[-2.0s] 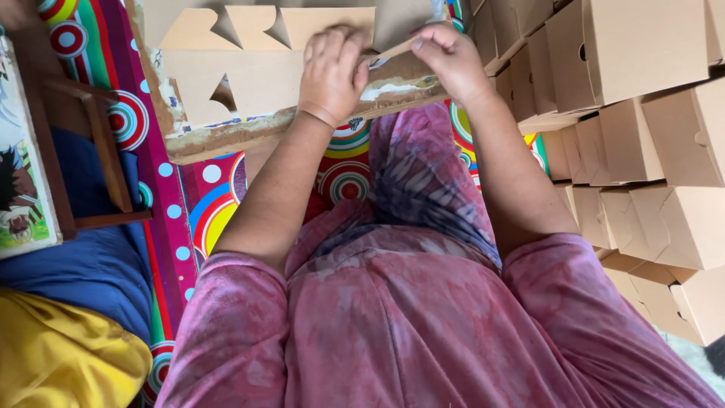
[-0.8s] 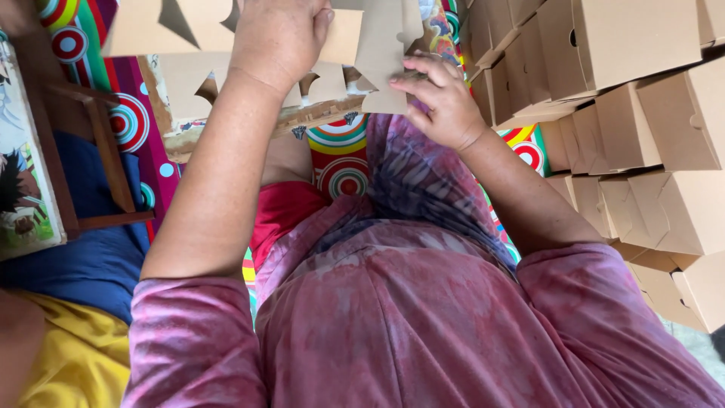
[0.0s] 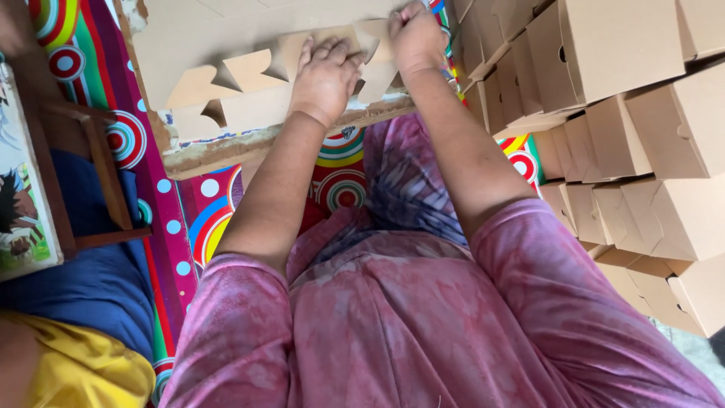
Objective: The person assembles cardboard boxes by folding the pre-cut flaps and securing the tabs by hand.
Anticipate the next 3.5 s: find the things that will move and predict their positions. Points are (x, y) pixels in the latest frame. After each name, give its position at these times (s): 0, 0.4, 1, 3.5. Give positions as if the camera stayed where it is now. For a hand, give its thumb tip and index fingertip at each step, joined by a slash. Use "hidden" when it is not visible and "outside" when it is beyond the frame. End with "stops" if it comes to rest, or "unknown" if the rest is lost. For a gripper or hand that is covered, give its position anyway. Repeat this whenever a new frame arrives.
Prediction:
die-cut brown cardboard box blank: (294, 40) (288, 38) (296, 47) (307, 51)
left hand: (361, 68)/(363, 53) (362, 72)/(372, 53) (357, 72)/(364, 51) (284, 32)/(291, 27)
right hand: (398, 13)/(401, 25) (410, 22)/(405, 15) (363, 88)/(372, 51) (359, 36)/outside

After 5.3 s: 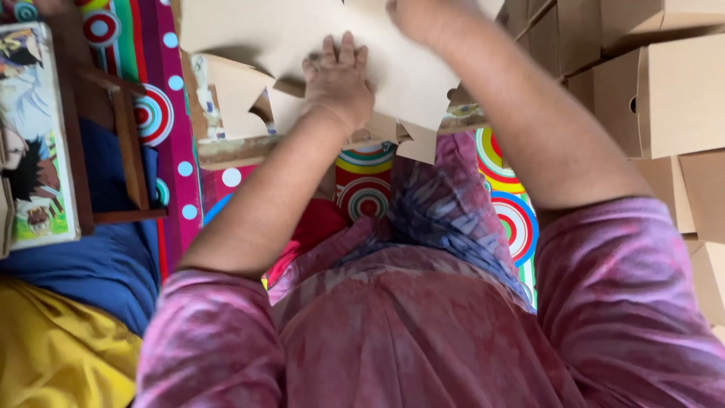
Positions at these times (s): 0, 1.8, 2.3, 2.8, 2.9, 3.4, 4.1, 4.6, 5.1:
die-cut brown cardboard box blank: (328, 34) (333, 14) (337, 19) (312, 3) (314, 9) (314, 18) stops
left hand: (370, 76)/(364, 44) (374, 78)/(348, 28) (395, 83)/(370, 35) (381, 54)/outside (405, 65)/(395, 11) (410, 74)/(392, 24) (410, 79)/(389, 29) (412, 76)/(394, 26) (413, 75)/(395, 24)

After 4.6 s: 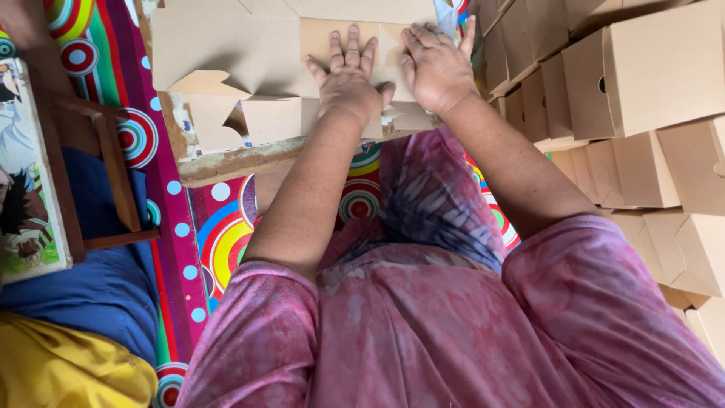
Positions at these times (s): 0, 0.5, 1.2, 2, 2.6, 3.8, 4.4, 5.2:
die-cut brown cardboard box blank: (294, 36) (291, 38) (288, 64) (286, 78) (290, 74) (306, 90) (313, 90) (333, 73)
left hand: (394, 85)/(372, 39) (395, 85)/(373, 37) (213, 35)/(205, 18) (226, 74)/(197, 28) (230, 54)/(219, 42) (211, 86)/(236, 61) (233, 90)/(232, 69) (208, 83)/(193, 63)
right hand: (403, 59)/(401, 34) (397, 37)/(400, 33) (294, 54)/(288, 23) (300, 42)/outside (307, 48)/(307, 14) (309, 46)/(293, 49) (253, 67)/(230, 55) (296, 67)/(257, 46)

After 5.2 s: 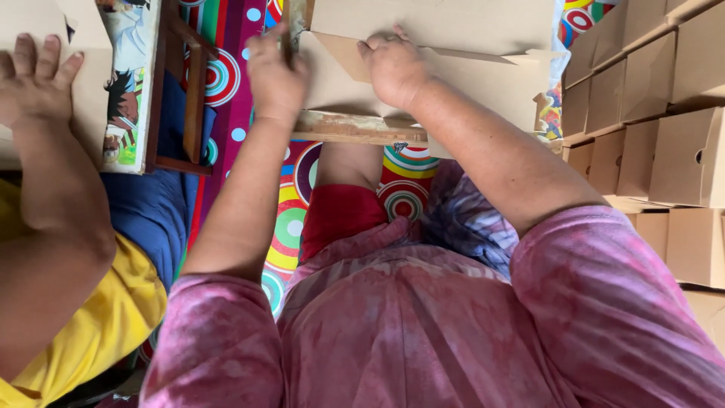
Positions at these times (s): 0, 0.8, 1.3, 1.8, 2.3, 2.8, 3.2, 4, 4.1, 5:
die-cut brown cardboard box blank: (419, 85) (445, 110) (439, 93) (449, 73) (440, 71) (424, 68) (424, 65) (433, 81) (433, 86) (439, 85)
left hand: (304, 60)/(297, 38) (320, 146)/(344, 133) (367, 127)/(392, 107) (403, 92)/(428, 81) (413, 129)/(422, 115) (397, 125)/(399, 113) (394, 117)/(380, 124) (421, 129)/(424, 142) (420, 132)/(425, 146) (417, 136)/(409, 132)
right hand: (386, 69)/(356, 40) (417, 171)/(406, 172) (505, 161)/(501, 158) (547, 59)/(530, 49) (453, 124)/(447, 117) (436, 114)/(438, 113) (441, 100)/(443, 106) (431, 126)/(422, 145) (444, 125)/(430, 149) (464, 136)/(451, 147)

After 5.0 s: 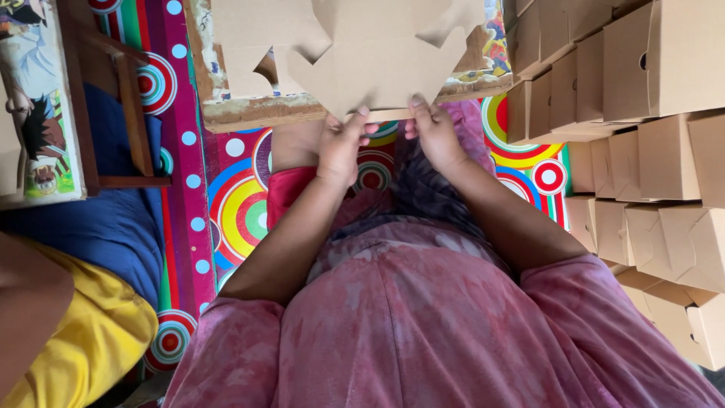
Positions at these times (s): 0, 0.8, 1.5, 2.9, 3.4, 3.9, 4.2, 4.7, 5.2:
die-cut brown cardboard box blank: (376, 48) (351, 59) (349, 11) (349, 19) (354, 30) (339, 19) (340, 31) (349, 7) outside
left hand: (364, 109)/(358, 105) (307, 127)/(308, 128) (245, 53)/(266, 36) (327, 53)/(322, 27) (326, 55)/(316, 22) (288, 65)/(303, 46) (266, 85)/(243, 80) (337, 78)/(328, 44) (340, 26)/(334, 28)
right hand: (414, 99)/(405, 112) (410, 174)/(377, 101) (319, 46)/(297, 38) outside outside (317, 20)/(304, 19) (469, 72)/(429, 23) (425, 26)/(429, 34) (399, 11)/(400, 20)

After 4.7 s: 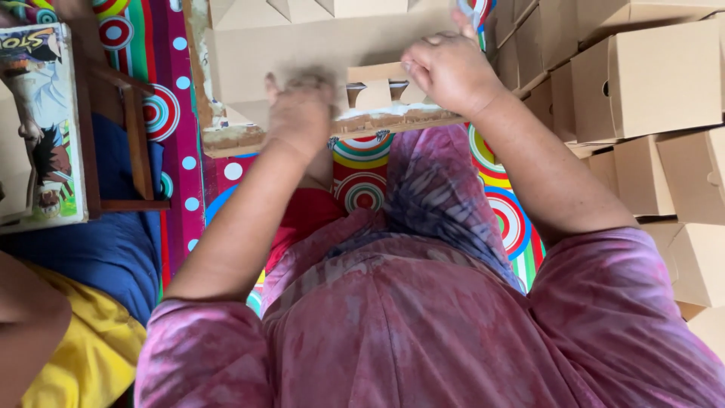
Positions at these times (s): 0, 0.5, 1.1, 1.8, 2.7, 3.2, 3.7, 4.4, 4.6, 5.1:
die-cut brown cardboard box blank: (340, 48) (356, 37) (379, 33) (382, 39) (358, 48) (364, 45) (368, 48) (370, 51) (370, 45) (377, 49)
left hand: (329, 110)/(321, 79) (331, 63)/(326, 65) (350, 49)/(359, 56) (344, 55)/(357, 55) (362, 52)/(358, 50) (343, 51)/(337, 63) (370, 61)/(356, 68) (364, 68)/(361, 57) (322, 64)/(334, 57) (330, 72)/(347, 54)
right hand: (409, 64)/(412, 70) (385, 51)/(387, 58) (379, 54)/(388, 58) (376, 56)/(372, 57) (422, 66)/(425, 39) (452, 60)/(464, 50) (432, 58)/(431, 60) (427, 43)/(426, 52) (428, 33)/(434, 48) (414, 44)/(414, 52)

